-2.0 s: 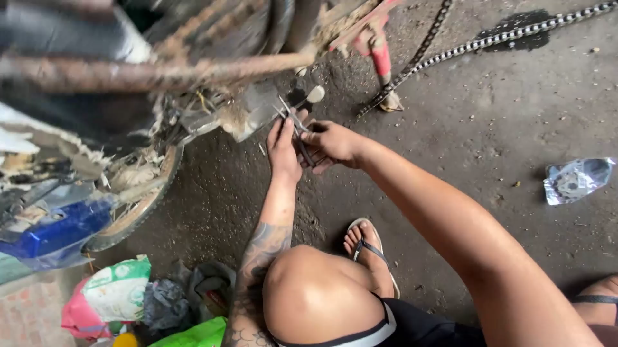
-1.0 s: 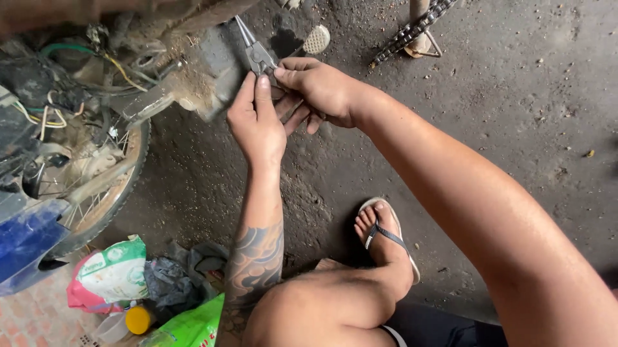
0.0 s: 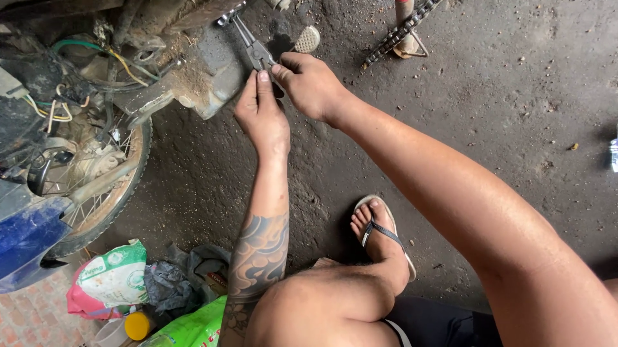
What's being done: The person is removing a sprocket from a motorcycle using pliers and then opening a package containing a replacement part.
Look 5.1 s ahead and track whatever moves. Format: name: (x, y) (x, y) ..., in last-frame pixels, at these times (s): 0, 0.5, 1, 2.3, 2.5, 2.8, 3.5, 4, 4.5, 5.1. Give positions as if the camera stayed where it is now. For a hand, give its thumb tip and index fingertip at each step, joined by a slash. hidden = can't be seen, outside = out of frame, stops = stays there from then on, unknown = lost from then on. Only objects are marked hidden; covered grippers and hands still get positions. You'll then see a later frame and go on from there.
metal snap ring pliers: (261, 57) (260, 59) (258, 57) (263, 59) (266, 63) (267, 72) (290, 87) (256, 67) (249, 62) (262, 52)
left hand: (264, 77)/(266, 67) (265, 78)/(270, 69) (261, 79)/(268, 67) (264, 79)/(276, 72) (268, 79)/(275, 72) (273, 84)/(278, 77) (290, 113)/(289, 102) (255, 86)/(249, 74) (254, 79)/(245, 71) (259, 75)/(251, 64)
right hand: (279, 68)/(275, 82) (280, 70)/(276, 80) (277, 70)/(277, 79) (277, 71)/(271, 84) (278, 74)/(274, 90) (279, 82)/(278, 100) (301, 98)/(304, 115) (268, 74)/(273, 93) (264, 66)/(267, 82) (276, 58)/(275, 76)

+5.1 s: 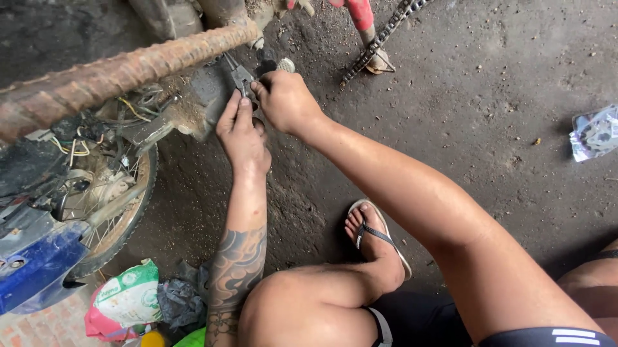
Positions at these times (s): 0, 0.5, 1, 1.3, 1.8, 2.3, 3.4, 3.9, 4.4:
metal snap ring pliers: (242, 79) (240, 94) (245, 88) (248, 97) (247, 94) (249, 88) (251, 92) (249, 90) (248, 86)
left hand: (241, 100)/(234, 90) (241, 115)/(233, 104) (246, 108)/(241, 96) (252, 115)/(245, 104) (251, 113)/(246, 101) (250, 108)/(244, 97) (255, 114)/(247, 102) (251, 108)/(243, 98) (252, 105)/(242, 95)
right hand: (255, 83)/(257, 99) (253, 104)/(255, 117) (258, 94)/(263, 106) (259, 98)/(264, 107) (258, 95)/(263, 105) (262, 92)/(266, 101) (263, 98)/(270, 111) (261, 96)/(265, 110) (262, 93)/(267, 110)

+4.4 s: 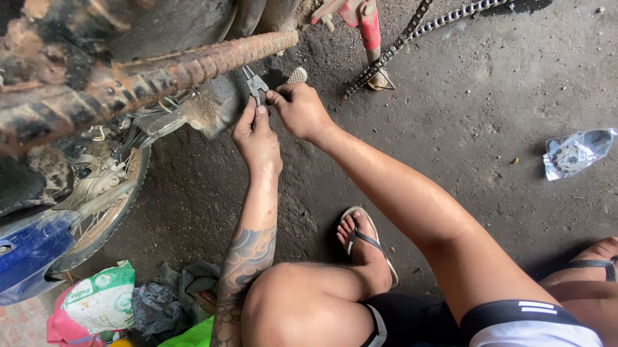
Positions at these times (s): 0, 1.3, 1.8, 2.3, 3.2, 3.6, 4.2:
left hand: (257, 106)/(248, 95) (272, 111)/(257, 95) (273, 113)/(257, 96) (266, 115)/(254, 97) stops

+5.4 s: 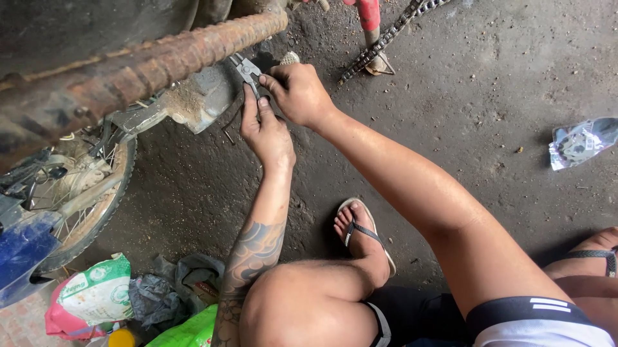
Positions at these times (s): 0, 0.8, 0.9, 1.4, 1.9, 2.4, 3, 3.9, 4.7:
left hand: (264, 102)/(251, 83) (267, 98)/(252, 76) (268, 97)/(252, 76) (272, 98)/(254, 76) (278, 104)/(258, 80) (276, 108)/(257, 85) (275, 116)/(259, 92) (261, 112)/(247, 88) (265, 105)/(251, 81)
right hand: (266, 80)/(270, 87) (269, 76)/(271, 86) (270, 76)/(271, 84) (268, 76)/(270, 89) (268, 72)/(269, 93) (268, 79)/(267, 89) (272, 83)/(270, 93) (261, 77)/(269, 99) (258, 72)/(256, 89)

